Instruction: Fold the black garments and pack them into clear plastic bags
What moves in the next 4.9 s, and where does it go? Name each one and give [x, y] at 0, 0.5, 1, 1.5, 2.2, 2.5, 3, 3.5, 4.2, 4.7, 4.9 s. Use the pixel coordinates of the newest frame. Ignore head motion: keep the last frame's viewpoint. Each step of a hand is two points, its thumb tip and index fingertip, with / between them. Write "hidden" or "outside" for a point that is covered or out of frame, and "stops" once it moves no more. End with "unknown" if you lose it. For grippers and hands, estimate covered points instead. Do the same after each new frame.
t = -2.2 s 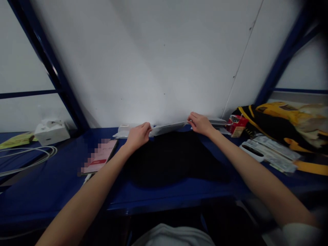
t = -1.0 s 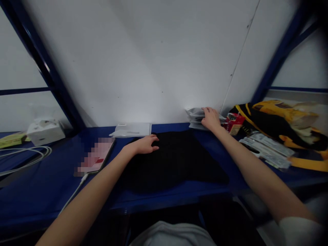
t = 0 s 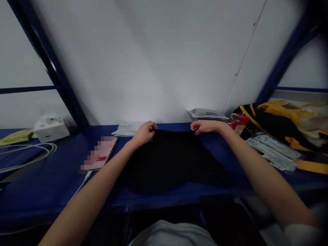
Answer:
black garment: [173, 156] [175, 160] [175, 159] [174, 158] [174, 158] [175, 157] [174, 161] [174, 152] [172, 149] [169, 152] [168, 153]
left hand: [153, 133]/[157, 131] [158, 149]/[158, 151] [159, 150]/[157, 150] [160, 145]/[161, 142] [157, 143]/[157, 138] [156, 151]/[155, 151] [139, 187]/[142, 186] [138, 159]/[137, 161] [139, 150]/[141, 146] [131, 166]/[143, 160] [127, 164]/[140, 158]
right hand: [198, 135]/[196, 132] [201, 148]/[198, 143] [200, 149]/[201, 147] [197, 141]/[197, 140] [194, 139]/[200, 140] [195, 143]/[196, 141] [218, 184]/[215, 181] [214, 151]/[216, 155] [196, 136]/[195, 135] [162, 151]/[154, 143] [161, 154]/[154, 145]

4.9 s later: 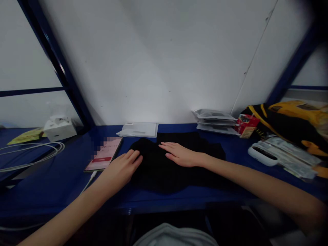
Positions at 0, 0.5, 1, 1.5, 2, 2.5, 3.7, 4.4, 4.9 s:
black garment: [173, 155] [174, 154] [187, 144] [189, 149] [190, 149] [176, 144] [188, 146] [180, 146] [177, 147]
left hand: [132, 165]/[145, 160] [141, 160]/[147, 149] [172, 157]/[180, 147] [173, 152]/[173, 143] [172, 153]/[171, 146] [154, 135]/[159, 131] [186, 162]/[186, 154] [170, 149]/[173, 142] [173, 155]/[173, 144]
right hand: [166, 156]/[159, 146] [172, 146]/[166, 143] [195, 132]/[191, 133] [197, 138]/[193, 139] [198, 137]/[194, 138] [197, 136]/[194, 139] [192, 136]/[188, 135] [182, 158]/[175, 143] [180, 152]/[173, 145]

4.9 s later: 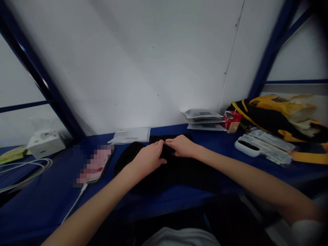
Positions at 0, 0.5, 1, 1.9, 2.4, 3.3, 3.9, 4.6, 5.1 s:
black garment: [168, 150] [169, 128] [178, 119] [176, 119] [160, 145] [164, 143] [166, 141] hidden hidden
clear plastic bag: [131, 135] [134, 135] [133, 135] [165, 140] [172, 132] [166, 138] [167, 137] [166, 134] [161, 130]
left hand: [163, 158]/[164, 147] [122, 139]/[125, 136] [122, 135]/[124, 136] [160, 149]/[165, 137] [161, 147]/[164, 132] [152, 143]/[151, 145] [157, 148]/[154, 143] [156, 137]/[157, 139] [145, 128]/[144, 132]
right hand: [172, 154]/[165, 148] [173, 135]/[175, 136] [180, 124]/[181, 123] [184, 126]/[180, 115] [169, 152]/[161, 149] unknown

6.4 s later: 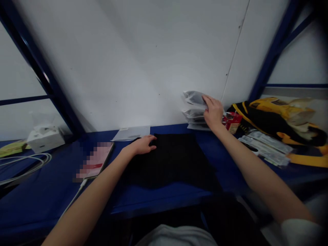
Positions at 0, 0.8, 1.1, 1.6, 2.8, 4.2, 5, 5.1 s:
clear plastic bag: [197, 98] [204, 109] [207, 111] stops
black garment: [168, 159] [168, 163] [167, 164] [167, 164] [167, 167] [168, 171] [168, 160] [167, 159]
left hand: [155, 147]/[158, 140] [153, 142]/[154, 138] [153, 140]/[154, 137] [150, 140]/[152, 136] [152, 152]/[150, 152] [138, 195]/[140, 192] [140, 166]/[136, 167] [140, 166]/[137, 166]
right hand: [207, 110]/[202, 98] [208, 114]/[206, 106] [187, 133]/[181, 131] [189, 136]/[187, 136] [193, 144]/[191, 145] [229, 199]/[219, 191] [202, 151]/[205, 153] [202, 147]/[205, 148]

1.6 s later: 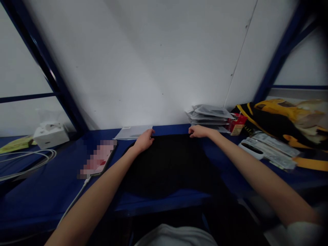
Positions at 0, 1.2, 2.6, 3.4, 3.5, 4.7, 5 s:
black garment: [170, 163] [170, 166] [172, 170] [171, 160] [171, 159] [160, 159] [164, 158]
left hand: [153, 139]/[155, 135] [154, 151]/[152, 151] [141, 193]/[143, 190] [143, 165]/[138, 166] [143, 164]/[140, 164] [118, 154]/[114, 148] [130, 139]/[126, 134]
right hand: [192, 136]/[190, 136] [196, 144]/[194, 145] [232, 201]/[222, 192] [205, 151]/[208, 153] [205, 148]/[208, 148] [169, 160]/[164, 151] [183, 145]/[179, 141]

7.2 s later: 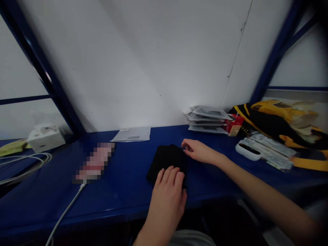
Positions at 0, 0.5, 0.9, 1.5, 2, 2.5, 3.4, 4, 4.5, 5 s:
black garment: [166, 162] [158, 153] [158, 151] [167, 147] [175, 129] [165, 146] [164, 141] [158, 137] [155, 134] [151, 134]
clear plastic bag: [132, 134] [132, 134] [132, 134] [133, 134] [161, 140] [162, 137] [165, 132] [157, 130] [155, 128] [153, 128]
left hand: [179, 188]/[185, 178] [148, 170]/[153, 165] [153, 161]/[153, 157] [131, 139]/[132, 139] [160, 145]/[162, 144] unknown
right hand: [186, 151]/[182, 150] [170, 171]/[163, 158] [161, 168]/[161, 158] [171, 152]/[171, 149] [180, 133]/[181, 131] [171, 157]/[166, 152] [160, 149]/[161, 140] [158, 145]/[151, 141] [156, 137]/[154, 131] [153, 134]/[152, 131]

